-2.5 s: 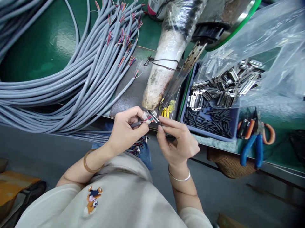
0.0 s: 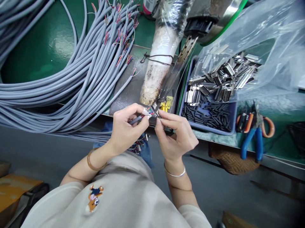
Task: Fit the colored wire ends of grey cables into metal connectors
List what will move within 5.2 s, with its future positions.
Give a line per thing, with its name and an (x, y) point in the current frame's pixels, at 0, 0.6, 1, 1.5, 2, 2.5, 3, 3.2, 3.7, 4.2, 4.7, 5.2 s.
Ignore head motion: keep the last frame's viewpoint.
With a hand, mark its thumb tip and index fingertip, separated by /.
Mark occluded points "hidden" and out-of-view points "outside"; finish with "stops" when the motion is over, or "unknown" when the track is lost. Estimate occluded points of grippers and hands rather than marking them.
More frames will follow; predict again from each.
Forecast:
grey cable with colored wire ends: (136, 120) (136, 122) (137, 122) (137, 122) (136, 136) (142, 137) (139, 137) (138, 137) (138, 137) (140, 136) (138, 136) (135, 137)
metal connector: (154, 111) (155, 113) (155, 111) (153, 112) (158, 130) (163, 135) (159, 132) (160, 133) (160, 133) (158, 132) (157, 126) (156, 125)
thin silver solder wire: hidden hidden hidden hidden (214, 100) (202, 90) hidden hidden hidden hidden hidden hidden
left hand: (148, 118)/(147, 119) (148, 119)/(149, 121) (146, 116)/(149, 119) (145, 118)/(149, 121) (150, 138)/(150, 136) (158, 140)/(152, 137) (156, 138)/(153, 136) (155, 138)/(153, 137) (154, 138)/(153, 137) (148, 141)/(151, 129) (152, 136)/(147, 134) (152, 137)/(150, 139)
right hand: (157, 119)/(157, 122) (156, 121)/(159, 126) (155, 118)/(156, 122) (153, 121)/(154, 126) (213, 137)/(207, 140) (212, 105)/(211, 109) (163, 128)/(161, 133) (162, 130)/(161, 135) (163, 126)/(162, 135) (148, 136)/(154, 137) (160, 131)/(158, 123) (160, 130)/(157, 122)

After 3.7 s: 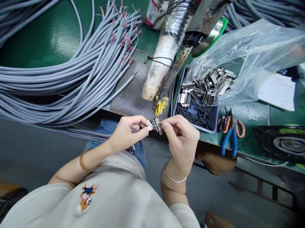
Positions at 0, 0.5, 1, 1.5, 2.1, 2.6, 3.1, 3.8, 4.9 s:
grey cable with colored wire ends: (138, 130) (139, 128) (139, 127) (136, 129) (137, 118) (136, 116) (138, 112) (139, 111) (140, 117)
metal connector: (158, 126) (156, 125) (156, 120) (155, 118) (151, 112) (152, 108) (152, 105) (153, 105) (154, 109)
left hand: (153, 131)/(151, 130) (148, 132)/(150, 123) (153, 126)/(147, 127) (152, 129)/(149, 130) (148, 119)/(142, 119) (147, 114)/(146, 115) (150, 110)/(147, 112) (150, 108)/(148, 112) (148, 115)/(150, 115)
right hand: (161, 120)/(160, 128) (147, 129)/(153, 130) (158, 124)/(156, 118) (158, 124)/(156, 117) (177, 124)/(185, 119) (156, 119)/(160, 122) (156, 115)/(159, 116) (155, 112)/(156, 112) (157, 118)/(158, 120)

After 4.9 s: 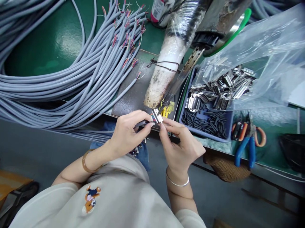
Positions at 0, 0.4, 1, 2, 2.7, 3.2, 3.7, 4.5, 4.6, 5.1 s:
grey cable with colored wire ends: (142, 125) (135, 129) (139, 119) (136, 127) (133, 140) (127, 144) (124, 145) (125, 144) (125, 145) (127, 149)
metal connector: (157, 116) (154, 121) (159, 114) (155, 121) (152, 136) (147, 141) (144, 140) (144, 139) (144, 141) (145, 146)
thin silver solder wire: hidden hidden hidden hidden hidden (196, 135) (173, 130) (200, 135) stops
left hand: (150, 123)/(152, 123) (147, 125)/(148, 125) (149, 117)/(151, 117) (151, 125)/(149, 125) (157, 135)/(145, 136) (146, 134)/(138, 136) (141, 133)/(135, 136) (141, 133)/(135, 136) (141, 134)/(135, 137) (145, 142)/(138, 143)
right hand: (160, 125)/(161, 129) (196, 140)/(218, 136) (160, 123)/(162, 125) (158, 130)/(159, 135) (158, 134)/(159, 138) (183, 188)/(183, 187) (168, 141)/(173, 137) (185, 158)/(182, 148) (185, 160)/(181, 148) (207, 176)/(199, 159)

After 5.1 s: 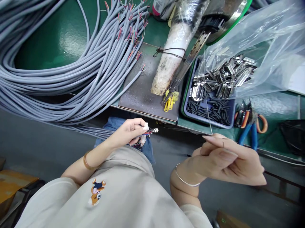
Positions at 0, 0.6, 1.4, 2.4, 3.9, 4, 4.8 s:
grey cable with colored wire ends: (138, 134) (127, 137) hidden hidden hidden hidden hidden
metal connector: (155, 130) (148, 135) hidden hidden hidden hidden hidden
grey cable with colored wire ends: (132, 83) (135, 78) (146, 121) (146, 125) stops
left hand: (154, 128)/(145, 132) (137, 82)/(137, 81) (158, 121)/(157, 117) (170, 128)/(157, 126) (160, 118)/(156, 125) stops
right hand: (217, 149)/(209, 135) (208, 151)/(205, 136) (159, 125)/(158, 127) (164, 121)/(162, 123) (173, 119)/(170, 117) (169, 119)/(166, 117) (166, 122)/(165, 122)

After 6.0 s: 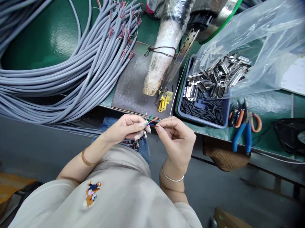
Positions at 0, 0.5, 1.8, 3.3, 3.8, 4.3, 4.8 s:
grey cable with colored wire ends: (138, 129) (140, 130) (138, 125) (139, 125) (140, 126) (131, 119) (138, 130)
thin silver solder wire: (173, 115) (175, 120) (170, 115) (174, 111) (182, 114) (178, 114) (212, 119)
left hand: (150, 126)/(148, 132) (154, 135)/(152, 134) (153, 125)/(146, 127) (158, 129)/(146, 126) (161, 129)/(148, 126) (140, 116)/(136, 118) (152, 134)/(145, 134)
right hand: (157, 124)/(155, 127) (158, 128)/(157, 126) (155, 124)/(155, 125) (164, 125)/(162, 124) (178, 128)/(177, 128) (170, 127)/(175, 128) (196, 138)/(198, 152)

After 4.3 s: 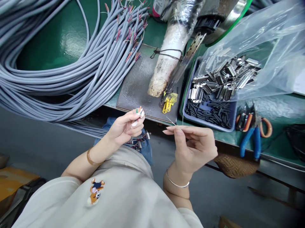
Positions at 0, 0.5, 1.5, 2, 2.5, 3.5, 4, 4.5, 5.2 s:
grey cable with colored wire ends: (135, 119) (142, 130) (143, 128) (140, 125) (141, 117) (145, 111) (145, 108) (145, 108) (146, 112)
thin silver solder wire: (183, 115) (217, 121) (201, 77) (204, 68) hidden hidden hidden hidden hidden
left hand: (144, 116)/(140, 118) (155, 135)/(149, 135) (159, 130)/(148, 128) (155, 127)/(146, 126) (161, 123)/(148, 120) (161, 110)/(154, 113) (160, 108)/(153, 112) (161, 109)/(152, 112) (159, 113)/(154, 113)
right hand: (174, 128)/(179, 129) (201, 140)/(202, 154) (202, 94)/(202, 98) (205, 93)/(204, 97) unknown

